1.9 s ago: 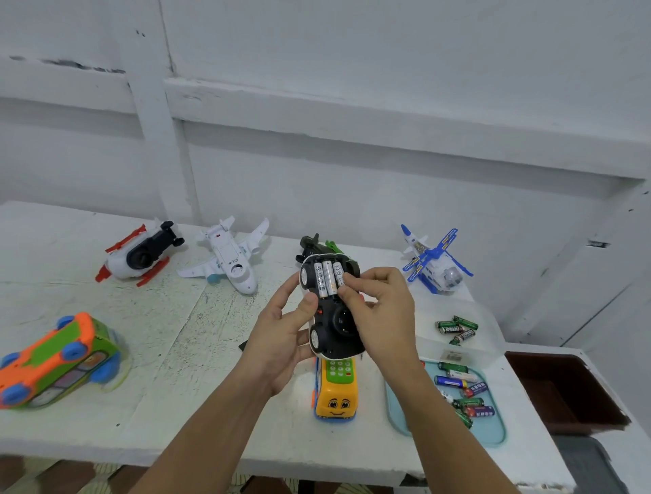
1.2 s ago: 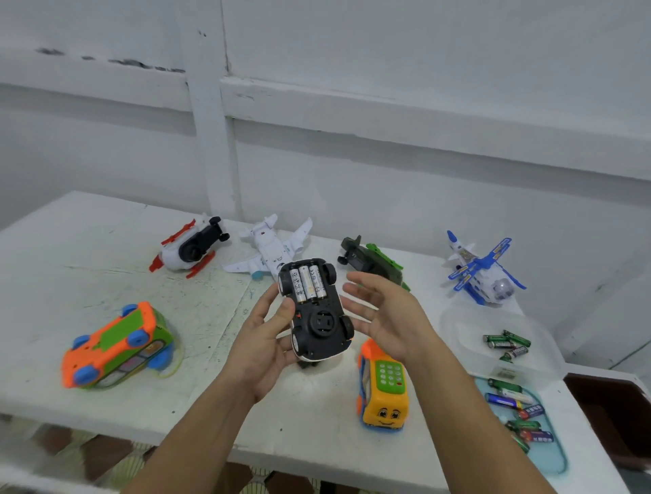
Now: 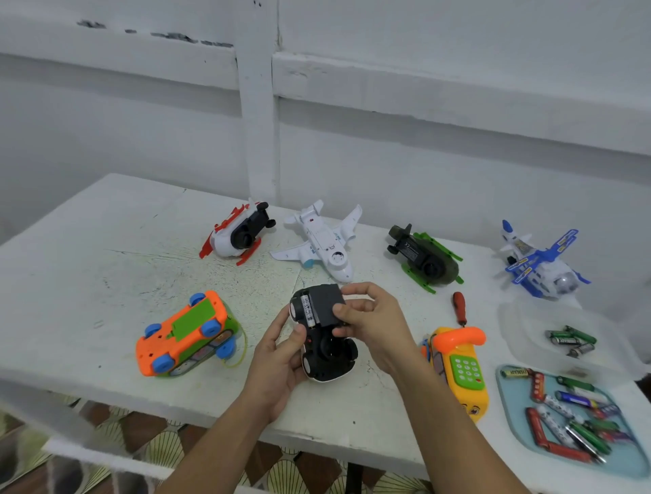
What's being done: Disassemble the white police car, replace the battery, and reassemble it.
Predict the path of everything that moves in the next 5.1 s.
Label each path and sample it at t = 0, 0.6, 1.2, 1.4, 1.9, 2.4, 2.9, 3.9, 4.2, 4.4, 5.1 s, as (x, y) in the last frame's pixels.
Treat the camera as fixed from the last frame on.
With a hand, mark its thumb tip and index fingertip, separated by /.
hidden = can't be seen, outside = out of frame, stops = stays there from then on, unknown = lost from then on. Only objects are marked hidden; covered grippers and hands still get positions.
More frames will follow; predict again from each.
white toy police car: (323, 334) (323, 333) (324, 333) (326, 334) (325, 332) (325, 333) (324, 331) (355, 320) stops
black battery cover: (327, 304) (317, 304) (319, 307) (321, 306) (320, 304) (320, 305) (320, 304) (356, 295) stops
red-handled screwdriver: (460, 313) (460, 313) (460, 313) (460, 313) (460, 313) (460, 313) (460, 313) (463, 307) (469, 269) (444, 230) (412, 280)
left hand: (305, 327)/(298, 302) (306, 327)/(297, 303) (309, 325)/(299, 302) (310, 326)/(302, 304) (308, 325)/(300, 301) (310, 324)/(300, 301) (307, 319)/(301, 300) (347, 314)/(332, 293) stops
right hand: (334, 308)/(340, 293) (325, 308)/(331, 297) (321, 310)/(343, 300) (322, 314)/(344, 306) (321, 310)/(349, 303) (321, 308)/(346, 301) (317, 303)/(347, 302) (458, 328)/(473, 324) (470, 271)/(472, 265) (429, 236)/(438, 233) (401, 282)/(409, 271)

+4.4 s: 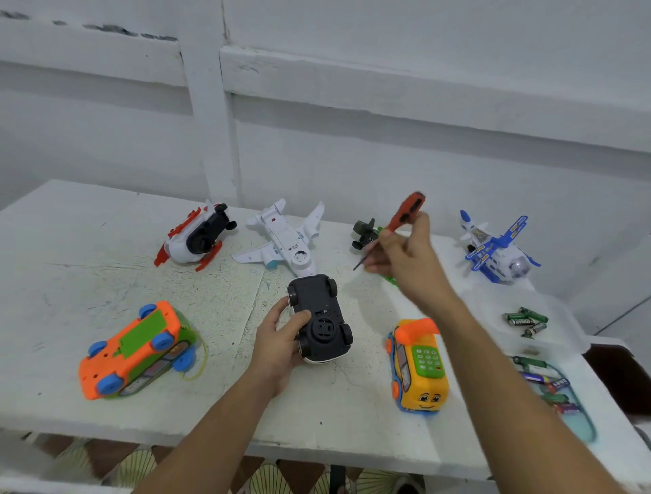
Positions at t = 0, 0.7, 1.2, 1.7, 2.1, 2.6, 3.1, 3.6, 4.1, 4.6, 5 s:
red-handled screwdriver: (395, 224) (369, 276) (354, 277) (349, 270) (343, 278) (343, 272) (337, 283) (339, 285) (338, 283) (347, 282) (343, 299)
right hand: (384, 230)/(392, 226) (360, 278)/(367, 266) (343, 282)/(352, 271) (335, 284)/(356, 238) (358, 264)/(353, 244) (338, 269)/(345, 259) (352, 267)/(347, 270) (340, 267)/(348, 277) (358, 271)/(352, 267) (337, 280)/(347, 275) (339, 287)/(362, 292)

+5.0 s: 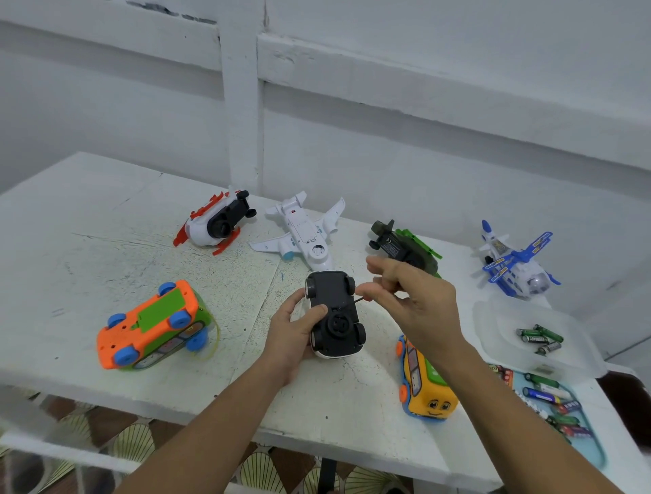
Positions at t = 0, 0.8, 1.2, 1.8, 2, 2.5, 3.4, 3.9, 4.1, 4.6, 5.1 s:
red-handled screwdriver: (366, 296) (357, 283) (362, 290) (362, 292) (361, 287) (360, 290) (424, 308) stops
left hand: (325, 308)/(313, 286) (327, 309)/(315, 286) (326, 309)/(313, 286) (328, 308)/(313, 286) (326, 308)/(312, 286) (327, 308)/(313, 285) (326, 309)/(314, 286) (327, 310)/(313, 287) (327, 310)/(313, 287) (313, 296)/(319, 282) (315, 307)/(305, 276)
right hand: (362, 284)/(383, 292) (356, 271)/(368, 271) (351, 272)/(381, 280) (356, 275)/(383, 274) (352, 267)/(380, 278) (350, 267)/(377, 274) (441, 313)/(446, 315) (445, 312)/(452, 307) (423, 273)/(423, 273) (317, 321)/(330, 299) (342, 323)/(343, 304)

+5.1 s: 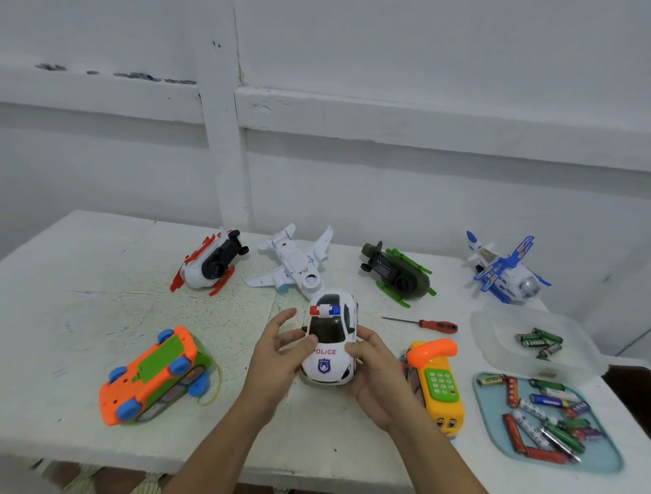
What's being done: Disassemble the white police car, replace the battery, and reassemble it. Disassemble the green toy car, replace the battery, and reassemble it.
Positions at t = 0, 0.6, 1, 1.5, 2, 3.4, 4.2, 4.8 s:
white toy police car: (330, 338) (329, 375) (326, 378) (328, 391) stops
red-handled screwdriver: (425, 324) (425, 324) (425, 324) (425, 324) (425, 324) (431, 324) (507, 217) (438, 235)
green and orange toy car: (155, 376) (155, 376) (155, 376) (155, 376) (159, 367) (395, 287) (383, 282) (364, 272)
left hand: (312, 337)/(299, 308) (317, 370)/(305, 338) (316, 371)/(303, 337) (246, 353)/(243, 338) (155, 381)/(132, 353) (402, 305)/(380, 252) (392, 292)/(367, 250) (370, 279)/(342, 239)
right hand: (339, 351)/(340, 331) (344, 376)/(336, 383) (338, 373)/(349, 356) (305, 370)/(292, 339) (167, 367)/(176, 337) (438, 324)/(437, 314) (501, 200)/(494, 211) (456, 217)/(441, 230)

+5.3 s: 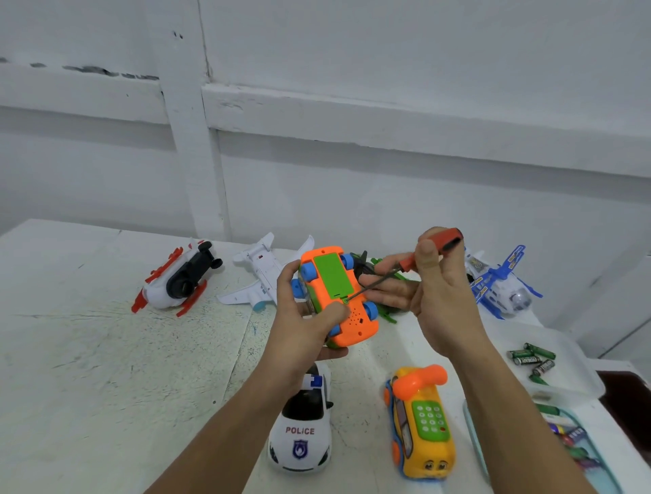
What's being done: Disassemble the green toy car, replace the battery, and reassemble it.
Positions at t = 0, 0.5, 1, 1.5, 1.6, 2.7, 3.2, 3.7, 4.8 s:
red-handled screwdriver: (412, 262) (391, 251) (400, 246) (401, 242) (406, 238) (422, 249) (433, 248) (435, 249) (445, 246)
green and orange toy car: (338, 296) (344, 299) (350, 293) (356, 288) (356, 288) (367, 297) (371, 296) (373, 296) (382, 297)
left hand: (344, 305)/(309, 260) (353, 309)/(316, 258) (356, 306)/(323, 257) (362, 300)/(325, 252) (361, 300)/(326, 252) (372, 307)/(337, 257) (374, 307)/(338, 256) (376, 308)/(340, 256) (385, 305)/(353, 260)
right hand: (422, 234)/(417, 245) (375, 254)/(387, 205) (406, 241)/(398, 200) (408, 238)/(401, 193) (395, 242)/(401, 202) (418, 235)/(414, 190) (433, 236)/(428, 181) (442, 236)/(423, 182) (419, 246)/(422, 203)

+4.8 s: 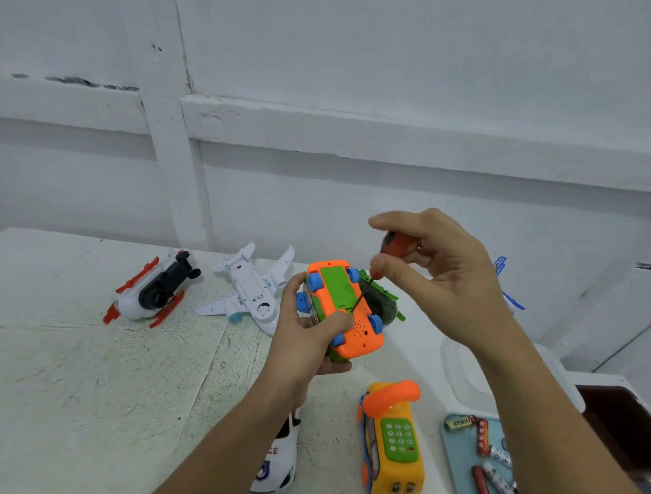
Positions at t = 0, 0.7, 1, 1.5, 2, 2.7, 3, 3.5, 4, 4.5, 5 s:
red-handled screwdriver: (386, 259) (408, 252) (434, 265) (418, 305) (425, 319) (437, 267) (438, 259) (408, 244) (391, 239) (377, 237) (371, 234)
green and orange toy car: (343, 310) (349, 305) (350, 303) (348, 303) (347, 300) (352, 293) (351, 297) (341, 296) (332, 294) stops
left hand: (351, 318)/(319, 271) (347, 305)/(324, 270) (343, 300)/(323, 273) (345, 297)/(327, 280) (345, 293)/(325, 277) (351, 294)/(313, 252) (352, 297)/(316, 255) (340, 295)/(304, 254) (332, 295)/(298, 255) stops
right hand: (376, 258)/(372, 214) (392, 262)/(412, 207) (407, 277)/(456, 234) (395, 304)/(421, 282) (393, 310)/(455, 314) (417, 266)/(458, 229) (410, 269)/(459, 222) (394, 242)/(409, 208) (372, 242)/(378, 204) (374, 224)/(371, 182) (368, 222)/(366, 175)

